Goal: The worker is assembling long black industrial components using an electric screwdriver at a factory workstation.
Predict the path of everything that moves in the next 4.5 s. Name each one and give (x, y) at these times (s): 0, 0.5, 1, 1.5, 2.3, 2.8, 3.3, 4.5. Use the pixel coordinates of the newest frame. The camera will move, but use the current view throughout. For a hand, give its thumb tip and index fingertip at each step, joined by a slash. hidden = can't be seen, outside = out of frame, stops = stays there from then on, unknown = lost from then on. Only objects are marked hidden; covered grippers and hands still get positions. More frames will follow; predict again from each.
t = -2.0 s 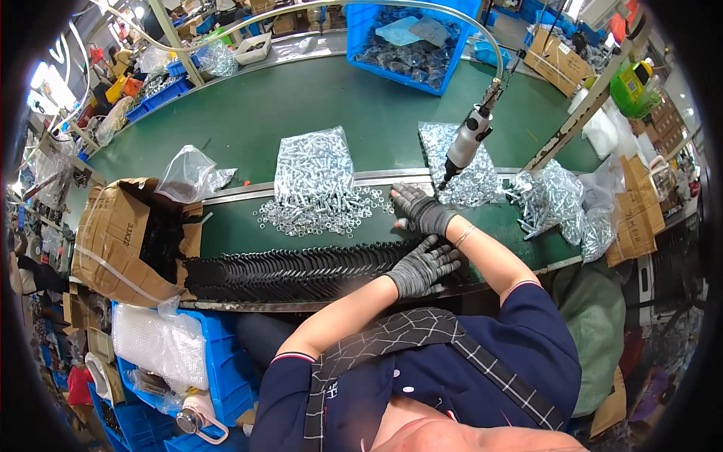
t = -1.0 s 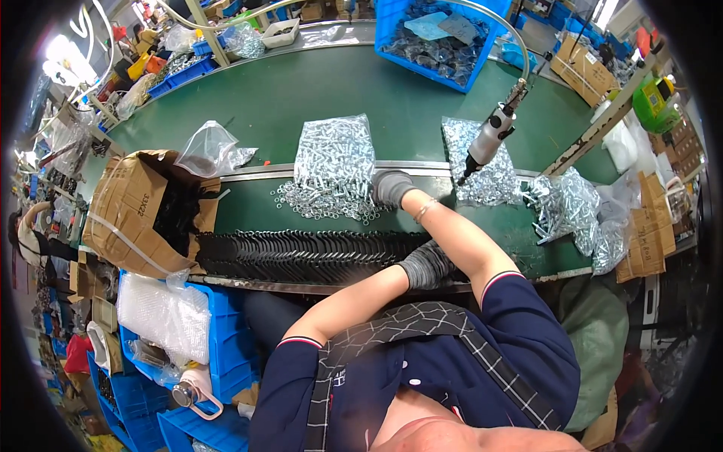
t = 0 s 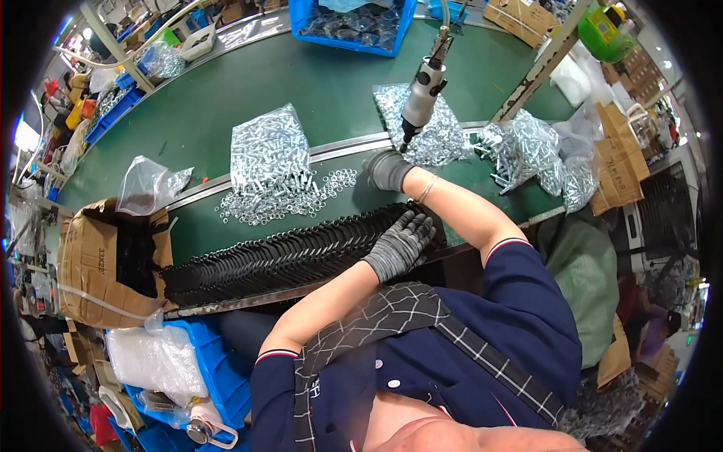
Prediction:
silver bolt with washer: (368, 181) (412, 201) (411, 202) (415, 202) hidden hidden hidden hidden
silver bolt with washer: hidden hidden hidden hidden hidden (351, 158) (355, 171) (409, 204)
right hand: (373, 178)/(373, 173) (421, 207)/(420, 200) (420, 206)/(418, 201) (414, 204)/(417, 194) (359, 193)/(352, 188) (355, 166)/(355, 163) (360, 173)/(360, 167) (413, 210)/(414, 198)

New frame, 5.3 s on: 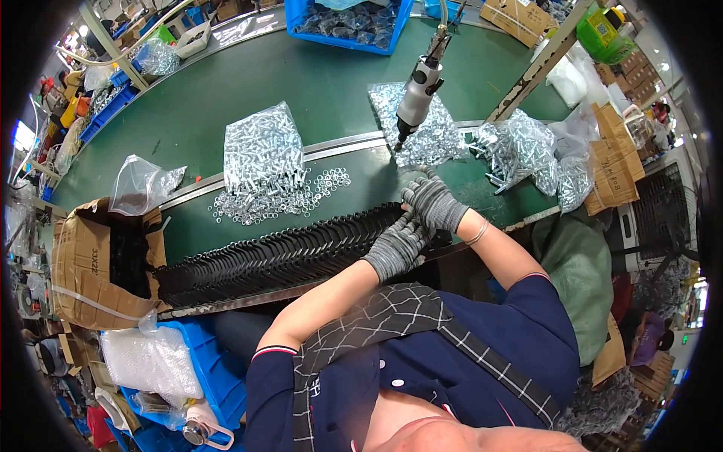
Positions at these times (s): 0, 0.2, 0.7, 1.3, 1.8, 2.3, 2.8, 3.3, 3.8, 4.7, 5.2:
silver bolt with washer: hidden hidden hidden hidden hidden (301, 170) (353, 178) (356, 179) (354, 183) (397, 205) (397, 205)
left hand: (422, 260)/(432, 228) (422, 260)/(433, 229) (422, 261)/(430, 229) (421, 260)/(429, 228) (429, 257)/(436, 228) (436, 257)/(441, 232) (427, 257)/(435, 228) stops
right hand: (408, 211)/(407, 195) (407, 209)/(407, 193) (403, 209)/(405, 191) (406, 212)/(407, 195) (324, 183)/(319, 178) (310, 177)/(307, 177) (360, 179)/(359, 177) (363, 183)/(361, 179) (362, 184)/(360, 180) (405, 209)/(403, 202) (396, 208)/(398, 196)

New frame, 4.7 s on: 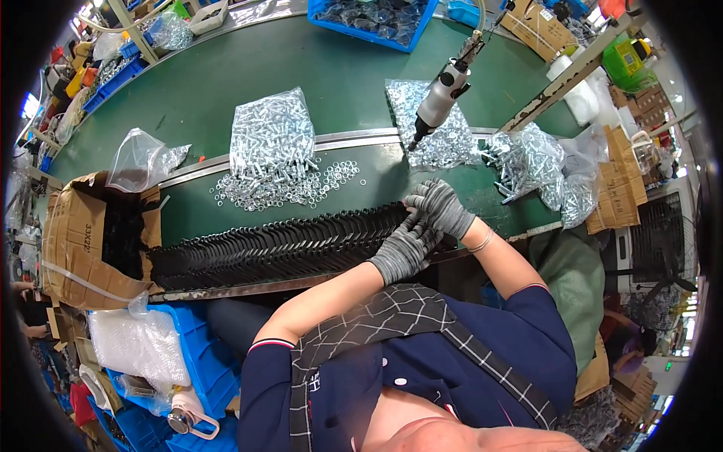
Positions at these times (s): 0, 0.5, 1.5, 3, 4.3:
silver bolt with washer: hidden hidden hidden (361, 158) (397, 203)
left hand: (428, 262)/(440, 232) (426, 264)/(439, 232) (426, 264)/(439, 232) (416, 255)/(421, 228) (414, 259)/(420, 230)
right hand: (412, 209)/(411, 202) (403, 207)/(406, 195) (402, 209)/(408, 193) (365, 164)/(363, 163) (401, 207)/(400, 196)

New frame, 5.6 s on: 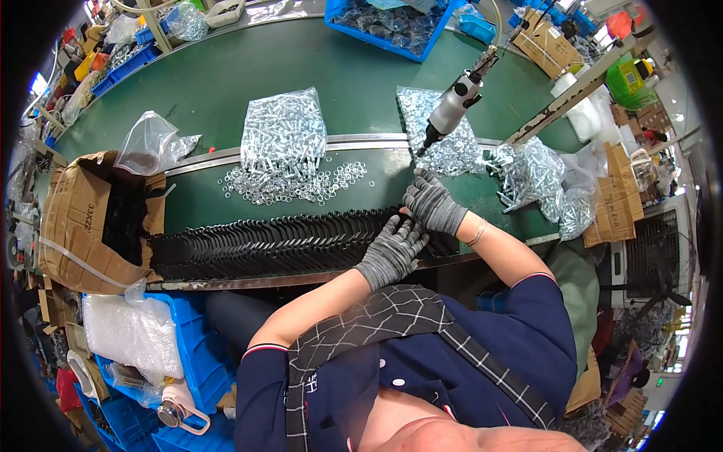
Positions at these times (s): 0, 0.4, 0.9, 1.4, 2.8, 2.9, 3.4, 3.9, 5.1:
silver bolt with washer: hidden hidden hidden (308, 163) (374, 182) (383, 185) (400, 211) (398, 207) (397, 205)
right hand: (405, 213)/(409, 200) (327, 178)/(323, 171) (320, 164)/(313, 162) (318, 171)/(311, 169) (384, 182)/(382, 179) (391, 187)/(389, 183) (406, 214)/(403, 207) (399, 212)/(402, 200) (396, 209)/(404, 198)

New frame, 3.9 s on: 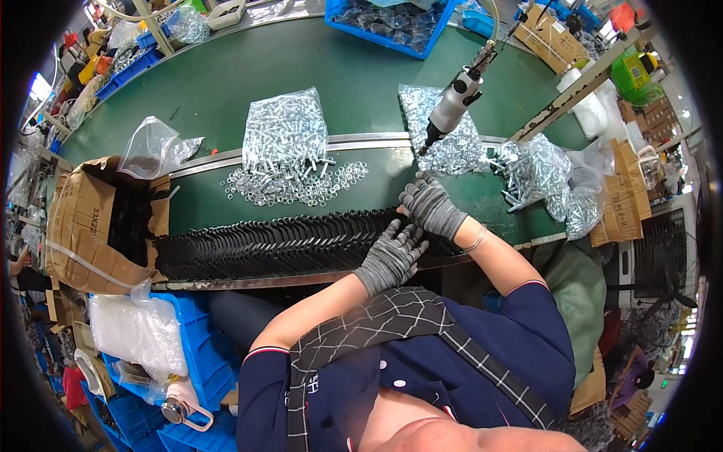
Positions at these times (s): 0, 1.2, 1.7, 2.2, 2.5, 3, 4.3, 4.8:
silver bolt with washer: hidden hidden (333, 157) (370, 171) (367, 171) (380, 180) (394, 209) (394, 210)
right hand: (401, 210)/(404, 199) (398, 208)/(406, 197) (340, 161)/(343, 154) (377, 174)/(374, 170) (371, 173)/(374, 170) (385, 187)/(386, 182) (397, 214)/(398, 209) (393, 212)/(396, 201)

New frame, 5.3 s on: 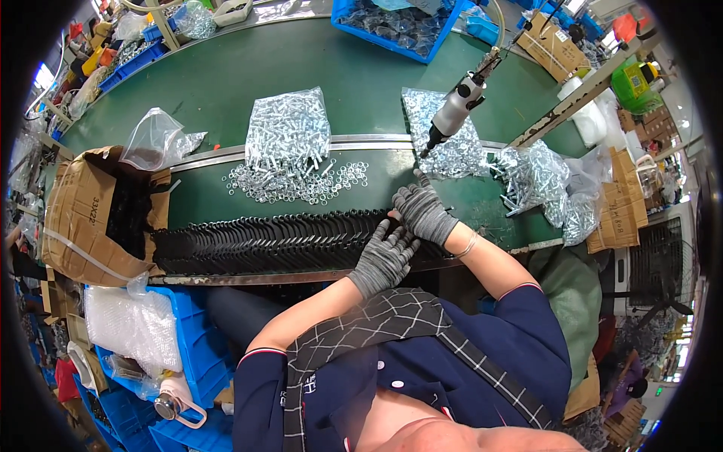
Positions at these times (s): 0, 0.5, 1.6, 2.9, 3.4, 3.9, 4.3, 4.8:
silver bolt with washer: hidden hidden (364, 182) (389, 209) (389, 211) (387, 209) hidden hidden
right hand: (396, 215)/(398, 202) (394, 213)/(400, 201) (373, 185)/(370, 183) (396, 217)/(394, 210) (388, 215)/(392, 203) (386, 216)/(392, 201) (355, 192)/(358, 181) (349, 163)/(348, 159)

